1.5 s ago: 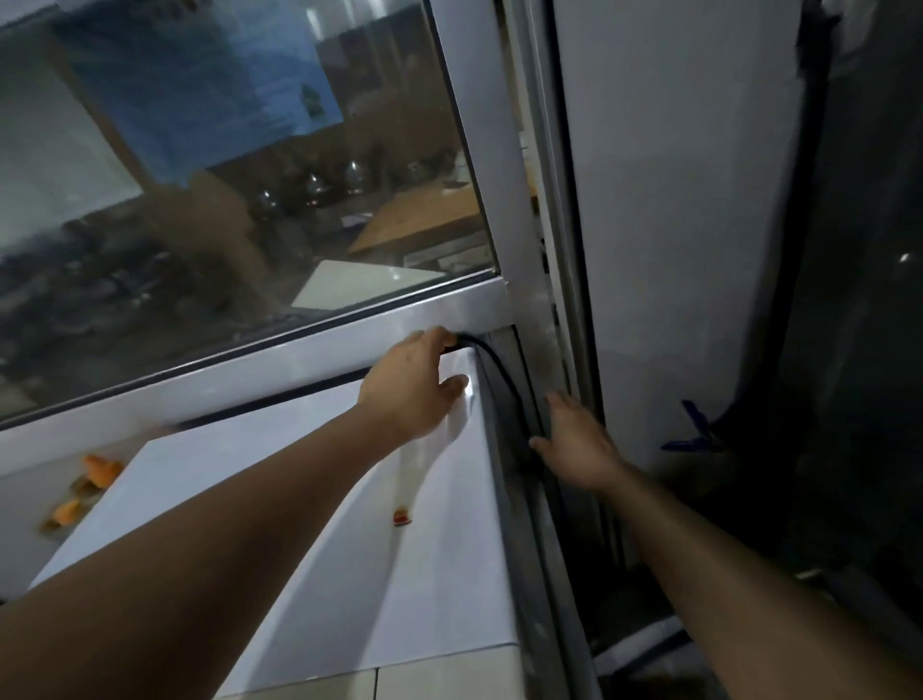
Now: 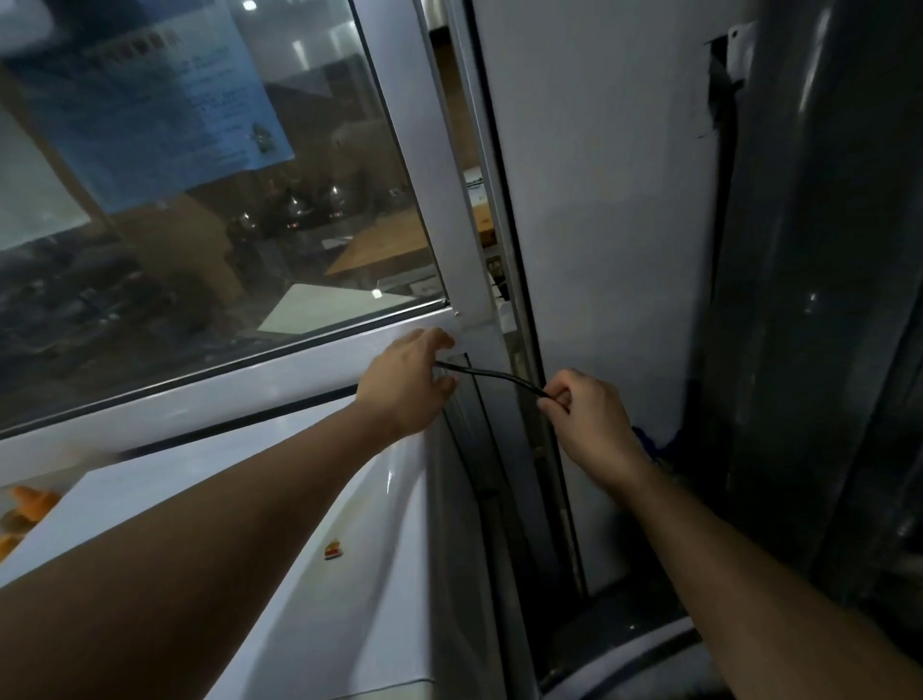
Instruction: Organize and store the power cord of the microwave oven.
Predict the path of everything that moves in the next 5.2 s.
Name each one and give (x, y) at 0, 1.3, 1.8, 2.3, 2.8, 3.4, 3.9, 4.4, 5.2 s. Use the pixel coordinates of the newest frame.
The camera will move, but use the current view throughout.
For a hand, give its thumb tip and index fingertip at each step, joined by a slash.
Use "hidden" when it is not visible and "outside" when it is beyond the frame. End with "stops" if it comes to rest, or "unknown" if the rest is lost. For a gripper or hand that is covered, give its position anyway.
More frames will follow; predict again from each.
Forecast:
black power cord: (498, 375) (531, 306) (512, 247) (556, 124) outside hidden hidden outside (595, 242)
left hand: (459, 372)/(456, 335) (471, 287)/(483, 277) (384, 224)/(389, 232) (380, 52)/(388, 83) outside/(244, 26) (474, 253)/(497, 160) (451, 194)/(405, 141) (465, 129)/(450, 114) (461, 238)/(469, 234)
right hand: (540, 394)/(545, 398) (554, 323)/(551, 328) (592, 323)/(597, 350) (610, 284)/(598, 297) outside unknown

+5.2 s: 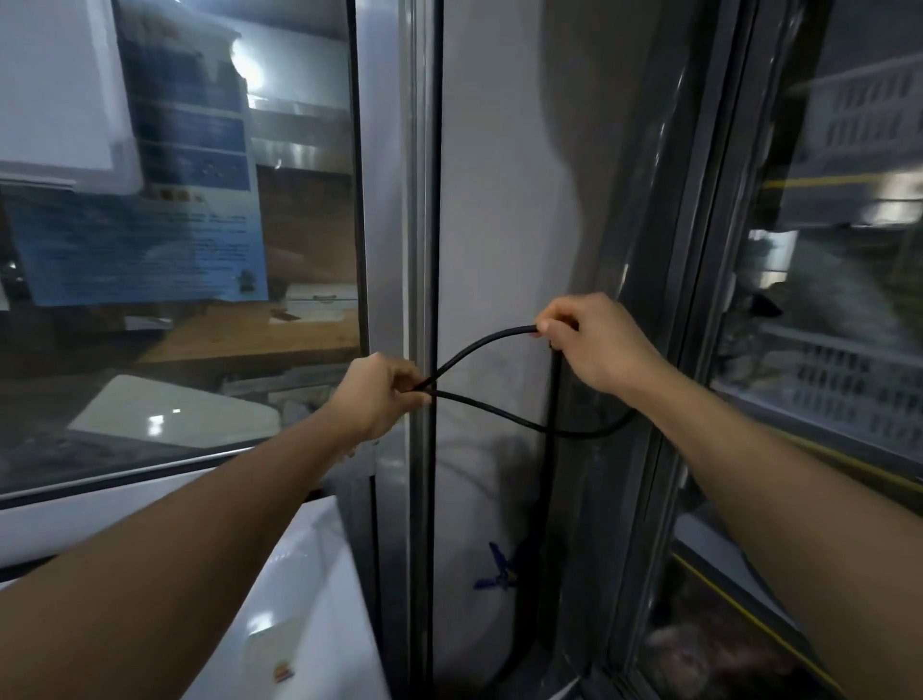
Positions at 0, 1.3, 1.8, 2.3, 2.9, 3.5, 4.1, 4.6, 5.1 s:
black power cord: (516, 419) (389, 465) (381, 444) (371, 452) (367, 493) (360, 499) (367, 495) stops
left hand: (424, 397)/(425, 393) (361, 444)/(358, 446) (300, 472)/(306, 455) (297, 478)/(294, 454) (284, 489)/(289, 470) (273, 492)/(274, 480) (263, 494)/(266, 480) (260, 495)/(265, 478) (255, 503)/(257, 485)
right hand: (546, 317)/(537, 335) (374, 461)/(397, 439) (387, 454)/(398, 468) (376, 470)/(388, 490) (386, 523)/(387, 542) (361, 552)/(350, 547) (376, 539)/(368, 523) (373, 560)/(376, 529) (374, 538)/(386, 498)

